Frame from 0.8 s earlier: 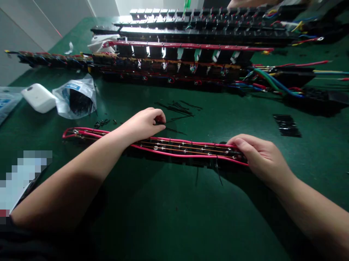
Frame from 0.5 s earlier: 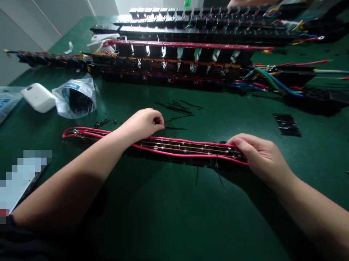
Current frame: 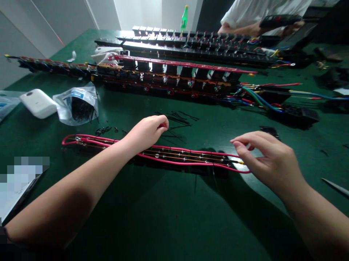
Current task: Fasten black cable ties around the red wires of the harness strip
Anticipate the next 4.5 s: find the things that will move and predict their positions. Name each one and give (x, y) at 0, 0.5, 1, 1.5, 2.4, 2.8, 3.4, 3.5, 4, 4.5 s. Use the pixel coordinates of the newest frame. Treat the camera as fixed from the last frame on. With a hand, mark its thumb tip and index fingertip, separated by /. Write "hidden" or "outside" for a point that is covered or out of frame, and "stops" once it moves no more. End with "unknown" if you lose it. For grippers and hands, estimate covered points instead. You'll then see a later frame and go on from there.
black cable tie: (170, 137) (187, 146) (198, 148) (200, 142) (191, 149) stops
left hand: (164, 127)/(167, 130) (183, 144)/(186, 145) (187, 145)/(185, 142) (188, 163)/(187, 151) (189, 161)/(185, 153) (189, 161)/(184, 154) (188, 160)/(183, 154) (188, 160)/(183, 153) (188, 160)/(188, 151) (190, 165)/(191, 169)
right hand: (236, 146)/(233, 146) (185, 153)/(186, 148) (196, 141)/(195, 136) (200, 133)/(202, 131) (193, 149)/(192, 151) stops

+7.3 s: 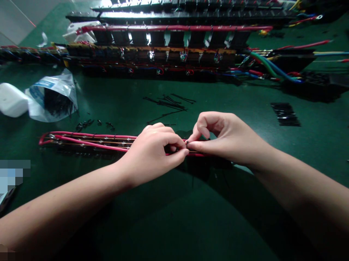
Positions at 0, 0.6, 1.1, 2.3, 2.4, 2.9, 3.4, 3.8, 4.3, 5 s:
black cable tie: (187, 144) (187, 145) (186, 144) (187, 145) (186, 146) (189, 150) (189, 154) stops
left hand: (183, 149)/(183, 156) (183, 149)/(182, 155) (185, 147)/(182, 154) (184, 142)/(181, 149) (182, 141)/(182, 147) (185, 143)/(184, 148) (187, 163)/(183, 167) (193, 181)/(196, 170) (187, 179)/(190, 170) (190, 176)/(185, 172)
right hand: (187, 150)/(208, 139) (186, 149)/(216, 141) (190, 146)/(218, 144) (194, 145)/(215, 149) (194, 146)/(215, 149) (194, 152)/(202, 155) (191, 158)/(191, 154) (190, 158)/(191, 158) (195, 156)/(187, 157) (193, 156)/(187, 155)

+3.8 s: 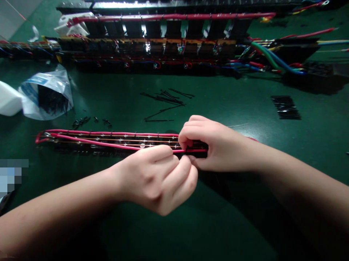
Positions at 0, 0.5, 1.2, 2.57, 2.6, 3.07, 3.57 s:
left hand: (191, 176)/(194, 165) (185, 174)/(189, 166) (188, 171)/(184, 167) (188, 181)/(193, 169) stops
right hand: (188, 154)/(189, 153) (193, 151)/(185, 152) (191, 151)/(185, 150) (190, 149)/(191, 153) (190, 149)/(190, 154) (193, 151)/(182, 149) (191, 150)/(176, 142)

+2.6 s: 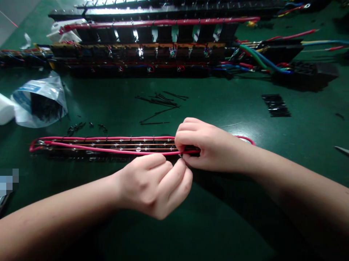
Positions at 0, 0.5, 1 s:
right hand: (185, 150)/(186, 155) (189, 153)/(178, 151) (186, 152)/(172, 144)

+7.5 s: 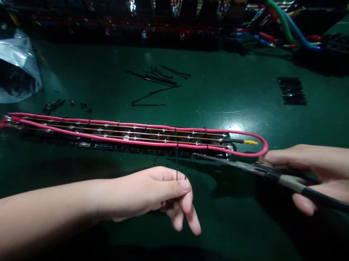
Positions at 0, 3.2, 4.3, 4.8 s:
black cable tie: (177, 157) (179, 148) (179, 147) (178, 145)
scissors with black and grey handles: (270, 174) hidden (244, 174) (246, 178)
left hand: (204, 179)/(187, 208) (170, 164)/(169, 173) (173, 166)/(169, 173) (175, 166)/(172, 179)

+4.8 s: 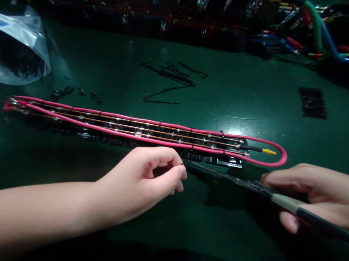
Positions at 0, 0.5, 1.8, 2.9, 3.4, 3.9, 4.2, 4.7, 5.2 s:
scissors with black and grey handles: (259, 188) hidden (287, 145) stops
left hand: (190, 170)/(185, 183) (197, 169)/(198, 174) (203, 173)/(202, 165) (199, 185)/(202, 188) (198, 184)/(201, 188) (198, 184)/(201, 188) (200, 184)/(202, 188) (200, 183)/(203, 188) (141, 94)/(143, 89)

